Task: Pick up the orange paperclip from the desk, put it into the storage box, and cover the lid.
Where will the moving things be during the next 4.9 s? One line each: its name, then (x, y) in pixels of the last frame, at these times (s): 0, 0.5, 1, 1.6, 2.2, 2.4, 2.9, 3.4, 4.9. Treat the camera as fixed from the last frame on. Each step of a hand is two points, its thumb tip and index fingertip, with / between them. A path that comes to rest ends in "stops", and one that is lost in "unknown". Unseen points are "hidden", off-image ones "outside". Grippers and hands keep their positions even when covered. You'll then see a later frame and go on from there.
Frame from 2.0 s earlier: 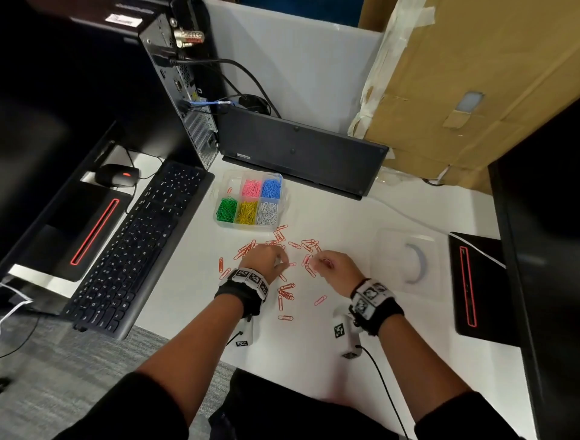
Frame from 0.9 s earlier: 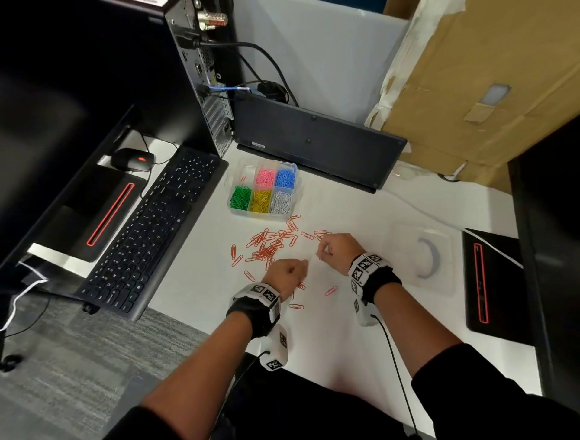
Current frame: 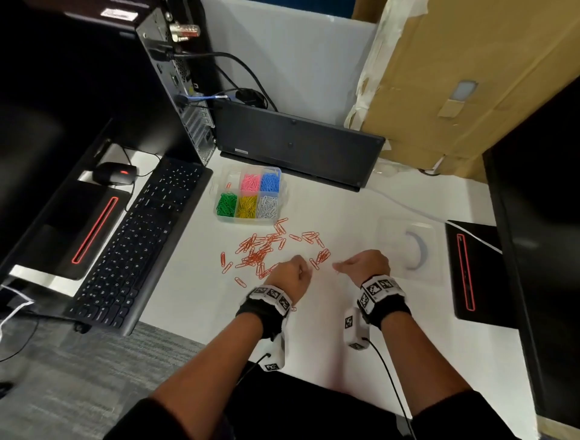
bunch of orange paperclips: (263, 251) (263, 251) (263, 251) (263, 251) (263, 251) (266, 253) (278, 262) stops
pink paperclip: (317, 253) (314, 230) (267, 184) hidden hidden hidden hidden hidden hidden
left hand: (311, 267)/(304, 272) (238, 186)/(237, 189) (246, 172)/(250, 170) (215, 214)/(222, 211) (239, 261)/(239, 253) (246, 262)/(244, 243) (260, 261)/(254, 243) (273, 273)/(261, 257) (265, 268)/(269, 263)
right hand: (332, 262)/(342, 266) (312, 227)/(311, 231) (269, 186)/(276, 191) (245, 173)/(251, 174) (279, 173)/(266, 167) (307, 211)/(297, 200) (310, 247)/(289, 231) (311, 269)/(297, 247) (285, 259)/(284, 259)

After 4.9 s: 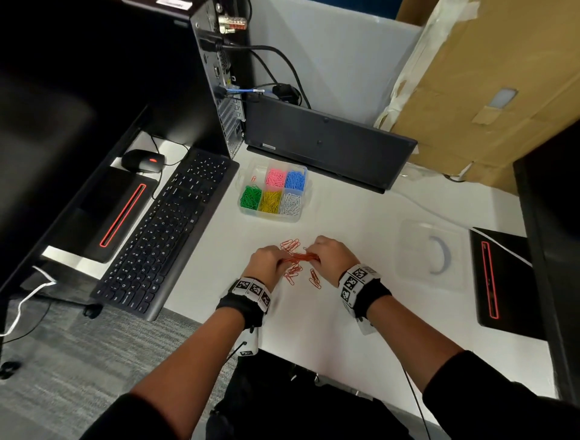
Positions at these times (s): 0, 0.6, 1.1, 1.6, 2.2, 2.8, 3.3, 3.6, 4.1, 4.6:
left hand: (290, 263)/(293, 258) (268, 225)/(271, 220) (248, 164)/(249, 161) (243, 172)/(242, 161) (246, 225)/(248, 222) (301, 273)/(297, 241) (297, 269)/(297, 267) (292, 266)/(293, 265) (287, 242)/(278, 247) (254, 174)/(254, 177)
right hand: (310, 256)/(308, 256) (320, 238)/(316, 229) (302, 165)/(301, 159) (267, 162)/(267, 159) (261, 177)/(255, 169) (322, 260)/(309, 252) (306, 286)/(310, 257) (309, 264)/(308, 261) (322, 256)/(322, 249) (323, 185)/(318, 177)

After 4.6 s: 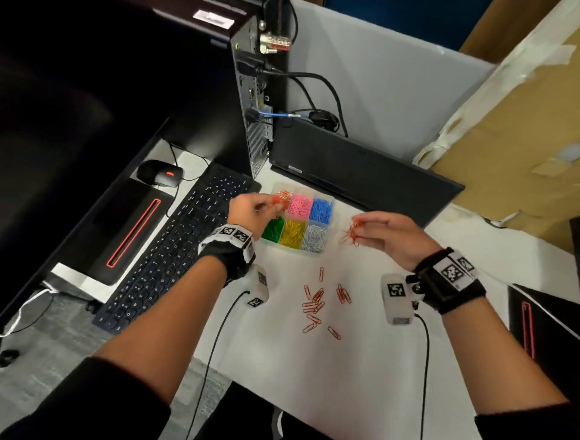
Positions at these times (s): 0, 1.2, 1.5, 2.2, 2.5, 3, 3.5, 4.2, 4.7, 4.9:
bunch of orange paperclips: (317, 305) (317, 305) (326, 300) (315, 309) (322, 306) (327, 298) (329, 295) (308, 290) (346, 297) (350, 296)
left hand: (279, 207)/(279, 209) (289, 281)/(291, 267) (333, 328)/(328, 270) (311, 321)/(314, 282) (316, 325)/(322, 309) (317, 299)/(315, 300) (316, 285)/(321, 283) (291, 281)/(294, 281) (280, 275)/(293, 286) (310, 284)/(290, 287)
right hand: (358, 232)/(352, 221) (303, 197)/(295, 196) (357, 281)/(340, 266) (329, 356)/(328, 332) (352, 360)/(340, 347) (346, 311)/(334, 304) (356, 299)/(355, 290) (326, 296)/(329, 290) (347, 282)/(340, 277) (358, 268)/(344, 276)

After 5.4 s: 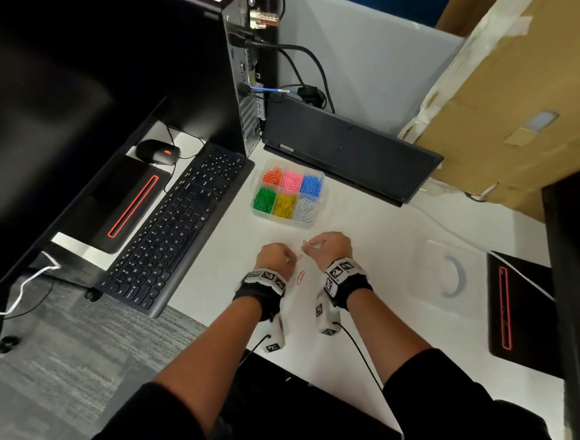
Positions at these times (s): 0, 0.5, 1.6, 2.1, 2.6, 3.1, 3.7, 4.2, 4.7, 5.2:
clear compartment storage box: (288, 194) (288, 194) (288, 194) (288, 194) (288, 194) (286, 198) (353, 248) (367, 257) stops
clear plastic lid with handle: (448, 276) (448, 276) (448, 276) (448, 276) hidden hidden (450, 270) (456, 280) (447, 286) (364, 248)
bunch of orange paperclips: (345, 254) (353, 250) hidden (343, 232) stops
left hand: (292, 256)/(293, 257) (291, 250)/(292, 258) (301, 234)/(295, 238) (271, 164)/(271, 167) (256, 179)/(258, 160) (256, 194)/(262, 182) (317, 254)/(318, 231) (366, 261)/(377, 240) (439, 295)/(435, 261) (334, 234)/(330, 218)
right hand: (302, 244)/(310, 244) (349, 243)/(351, 244) (326, 256)/(331, 262) (312, 167)/(315, 173) (286, 166)/(283, 169) (280, 178)/(271, 169) (448, 284)/(458, 276) (462, 310)/(469, 292) (449, 304)/(461, 284) (389, 258)/(399, 238)

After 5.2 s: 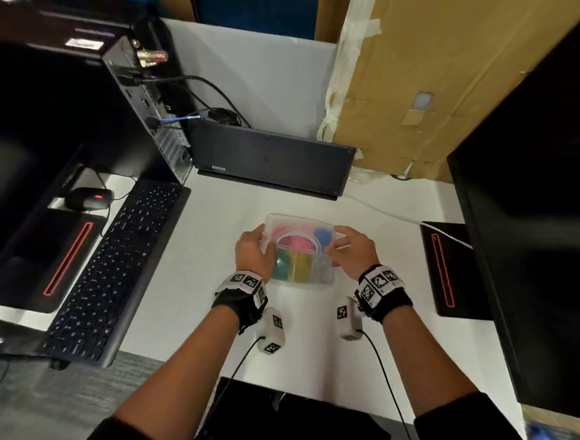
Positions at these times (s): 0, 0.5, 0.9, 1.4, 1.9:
left hand: (270, 239)/(265, 225) (279, 244)/(270, 240) (283, 244)/(273, 246) stops
right hand: (327, 250)/(333, 229) (342, 250)/(344, 240) (340, 258)/(343, 254) (339, 261)/(340, 259) (337, 256)/(337, 256)

